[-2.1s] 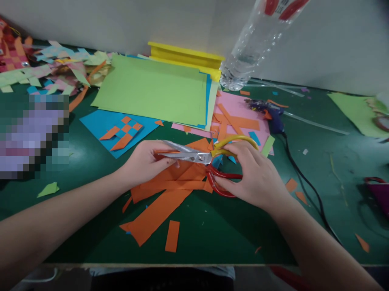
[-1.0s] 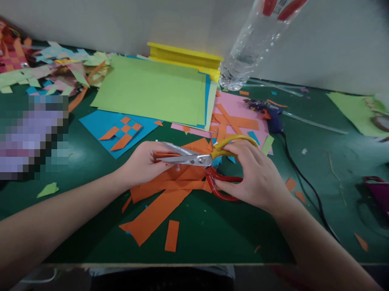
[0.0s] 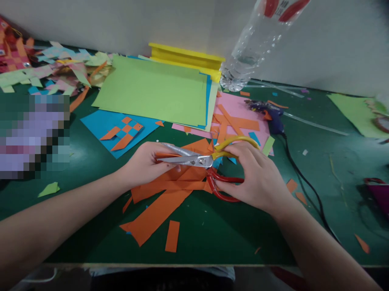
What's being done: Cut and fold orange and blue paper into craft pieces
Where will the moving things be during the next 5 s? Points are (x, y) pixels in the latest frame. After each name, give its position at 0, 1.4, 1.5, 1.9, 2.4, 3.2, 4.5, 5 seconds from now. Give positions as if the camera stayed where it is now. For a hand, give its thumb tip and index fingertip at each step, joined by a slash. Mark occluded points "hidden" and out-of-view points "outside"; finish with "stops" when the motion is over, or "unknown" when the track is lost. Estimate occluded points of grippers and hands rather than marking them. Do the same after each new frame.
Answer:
scissors with red and yellow handles: (208, 162) (209, 159) (209, 159) (208, 162) (216, 155) (248, 124) (234, 131) (247, 123)
long narrow orange paper strip: (168, 156) (173, 159) (173, 159) (172, 162) (177, 157) (190, 139) (187, 143) (176, 139)
left hand: (181, 161)/(187, 169) (180, 159)/(187, 164) (179, 159)/(186, 165) (181, 161)/(187, 167) (182, 160)/(189, 162) (164, 151)/(191, 145) (175, 149)/(182, 145) (169, 137)/(176, 149)
right hand: (216, 174)/(220, 154) (221, 169)/(222, 153) (222, 170)/(222, 153) (220, 171)/(220, 155) (226, 166)/(228, 149) (244, 140)/(257, 126) (237, 145)/(243, 133) (245, 139)/(256, 127)

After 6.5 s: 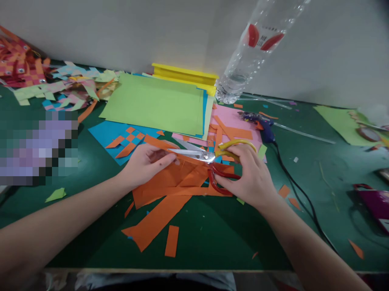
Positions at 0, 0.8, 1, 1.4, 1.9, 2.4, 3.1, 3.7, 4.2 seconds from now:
scissors with red and yellow handles: (210, 158) (208, 161) (208, 161) (208, 160) (207, 159) (222, 148) (231, 139) (229, 140) (228, 141)
long narrow orange paper strip: (182, 157) (178, 156) (178, 155) (178, 156) (179, 159) (182, 156) (174, 173) (177, 172) (180, 169)
left hand: (176, 156)/(179, 157) (174, 157)/(180, 156) (172, 156)/(178, 154) (175, 157)/(180, 154) (176, 156)/(182, 155) (176, 154)/(178, 152) (177, 177)/(183, 177) (175, 175)/(179, 178) (175, 167)/(179, 175)
right hand: (216, 170)/(223, 151) (215, 173)/(221, 154) (215, 173)/(220, 154) (214, 173)/(219, 154) (216, 171)/(218, 154) (226, 163)/(231, 146) (231, 159)/(239, 141) stops

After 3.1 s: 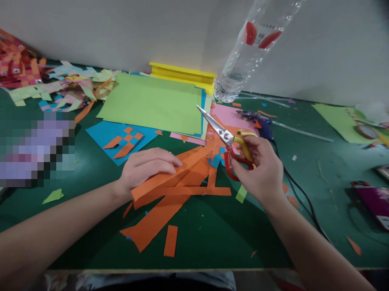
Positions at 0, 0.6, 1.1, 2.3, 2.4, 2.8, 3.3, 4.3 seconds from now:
long narrow orange paper strip: (171, 173) (174, 171) (178, 169) (172, 136) (163, 121) (153, 129) stops
narrow orange paper strip: (196, 191) (196, 191) (196, 191) (196, 191) (196, 191) (196, 191) (196, 191) (198, 182)
left hand: (175, 177)/(180, 177) (173, 175)/(176, 178) (173, 167)/(177, 174) (163, 148)/(173, 137) (161, 145)/(167, 128) (162, 145)/(165, 131) (182, 196)/(189, 186) (182, 185)/(188, 181)
right hand: (230, 158)/(237, 140) (228, 158)/(235, 141) (227, 158)/(235, 141) (232, 150)/(241, 138) (231, 149)/(240, 137) (228, 150)/(236, 137) (227, 151)/(230, 139) (226, 158)/(215, 158)

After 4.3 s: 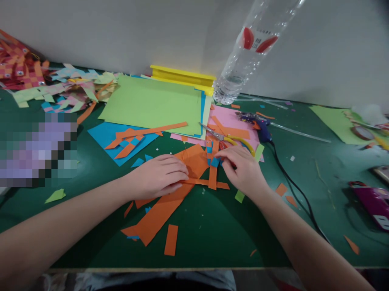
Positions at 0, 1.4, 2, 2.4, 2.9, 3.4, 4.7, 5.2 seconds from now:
narrow orange paper strip: (198, 182) (198, 183) (198, 183) (198, 182) (197, 178) (198, 176) (272, 137) (304, 146)
short orange paper strip: (213, 173) (210, 174) (207, 173) (203, 169) (210, 171) stops
left hand: (182, 185)/(189, 181) (172, 163)/(184, 162) (170, 154)/(178, 154) (183, 187)/(185, 179) (182, 176)/(181, 178) (180, 173)/(181, 175) (176, 170)/(186, 168) (177, 171)/(186, 172)
right hand: (226, 159)/(214, 159) (221, 168)/(214, 174) (220, 172)/(207, 176) (216, 174)/(204, 174) (207, 183)/(201, 173) (209, 179)/(204, 175) (273, 132)/(272, 136) (275, 138)/(288, 115)

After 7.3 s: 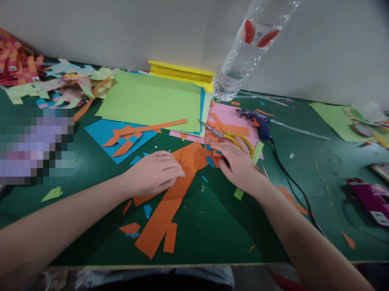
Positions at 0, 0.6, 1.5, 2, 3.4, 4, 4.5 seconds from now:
short orange paper strip: (215, 160) (214, 152) (212, 155) hidden (212, 150) (209, 162) (210, 164)
right hand: (222, 158)/(209, 149) (217, 158)/(210, 147) (211, 161)/(209, 151) unknown

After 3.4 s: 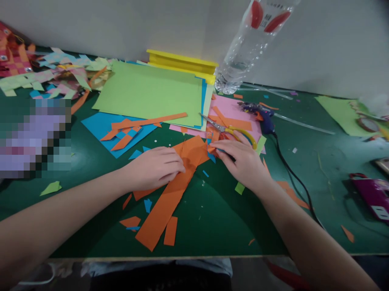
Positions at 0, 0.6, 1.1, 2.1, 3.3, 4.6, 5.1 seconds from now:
short orange paper strip: (213, 145) (210, 157) (211, 158) (211, 158) (213, 162) (215, 162) (216, 158)
right hand: (220, 151)/(209, 149) (223, 153)/(213, 147) (223, 154)/(214, 154) (223, 151)/(213, 141) (217, 157)/(207, 161) (206, 170)/(203, 156) (210, 162)/(204, 155)

